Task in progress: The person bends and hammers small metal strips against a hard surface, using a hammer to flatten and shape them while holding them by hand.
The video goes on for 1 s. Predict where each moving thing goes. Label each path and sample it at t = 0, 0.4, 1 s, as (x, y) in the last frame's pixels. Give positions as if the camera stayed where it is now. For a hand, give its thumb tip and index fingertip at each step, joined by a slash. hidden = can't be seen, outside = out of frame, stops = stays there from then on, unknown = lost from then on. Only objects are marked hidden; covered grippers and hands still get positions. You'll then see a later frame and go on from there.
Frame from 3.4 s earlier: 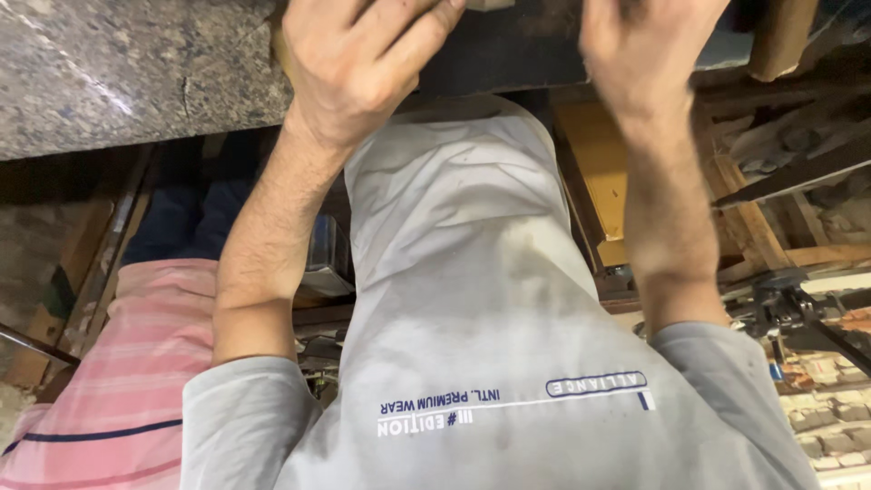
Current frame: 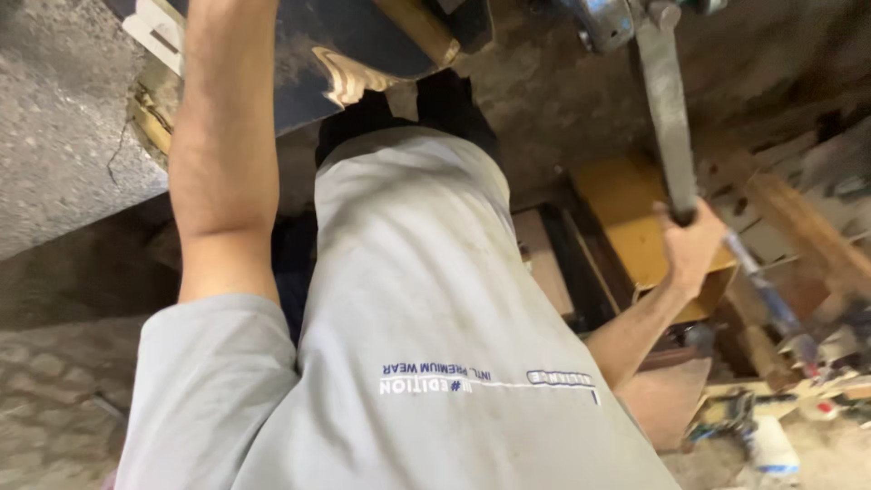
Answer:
long steel lever handle of the blue bench tool: (668, 120) (594, 228) (594, 228)
right hand: (663, 214)/(689, 204) (502, 107)/(525, 75) (368, 77)/(360, 71)

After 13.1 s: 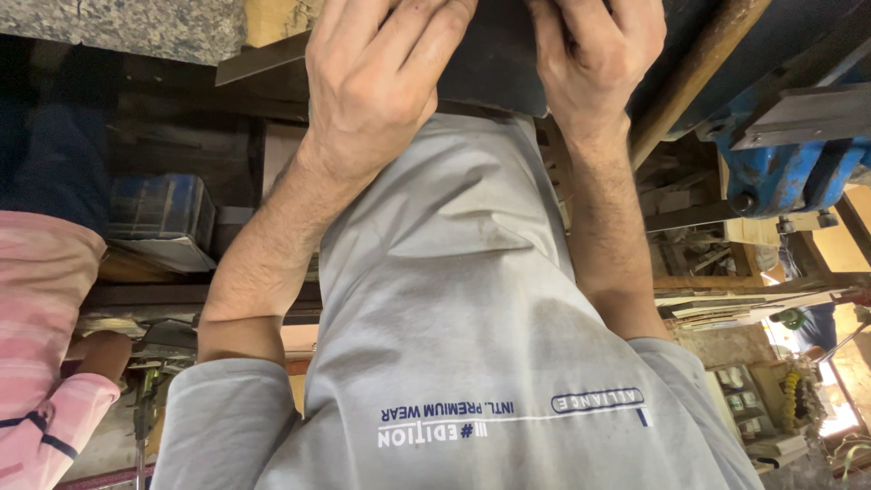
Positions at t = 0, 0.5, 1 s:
bent metal strip: (279, 54) (276, 56) (539, 17)
left hand: (430, 11)/outside (428, 10)/outside (473, 55)/(502, 26)
right hand: outside outside (558, 13)/(574, 13)

